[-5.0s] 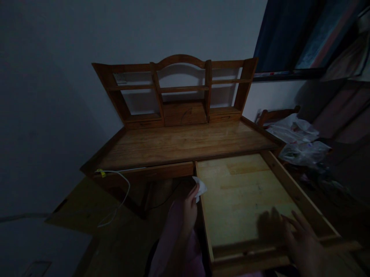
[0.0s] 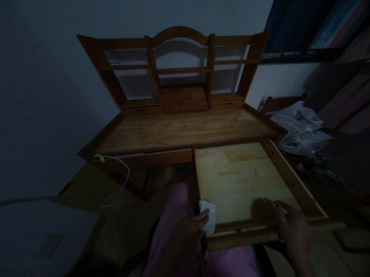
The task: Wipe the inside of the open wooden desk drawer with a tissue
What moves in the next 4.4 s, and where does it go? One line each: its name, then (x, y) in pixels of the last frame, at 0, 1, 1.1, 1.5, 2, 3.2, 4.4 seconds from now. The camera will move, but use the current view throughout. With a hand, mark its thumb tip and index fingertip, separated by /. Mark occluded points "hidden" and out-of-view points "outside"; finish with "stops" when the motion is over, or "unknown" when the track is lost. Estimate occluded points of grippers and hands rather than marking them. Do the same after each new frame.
white tissue: (208, 215) (208, 216) (208, 217) (207, 211) (200, 167) (205, 200) (197, 164)
left hand: (199, 231)/(213, 218) (209, 224)/(204, 225) (209, 222)/(205, 226) (205, 213)/(206, 219) (198, 168)/(197, 174) (207, 204)/(201, 204) (198, 162)/(197, 166)

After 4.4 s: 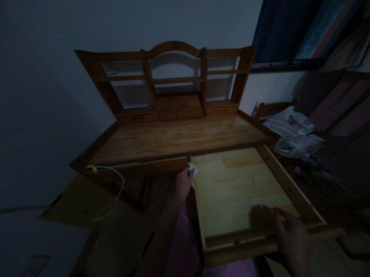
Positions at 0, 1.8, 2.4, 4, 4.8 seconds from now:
white tissue: (193, 172) (204, 232) (201, 226) (200, 213) (203, 238)
left hand: (194, 169)/(193, 174) (207, 251)/(207, 232) (204, 229)/(199, 233) (204, 218)/(199, 214) (208, 254)/(199, 255)

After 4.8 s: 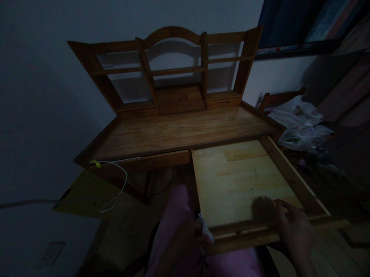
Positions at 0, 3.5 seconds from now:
white tissue: (205, 229) (186, 180)
left hand: (210, 243)/(202, 244) (182, 187)/(184, 176)

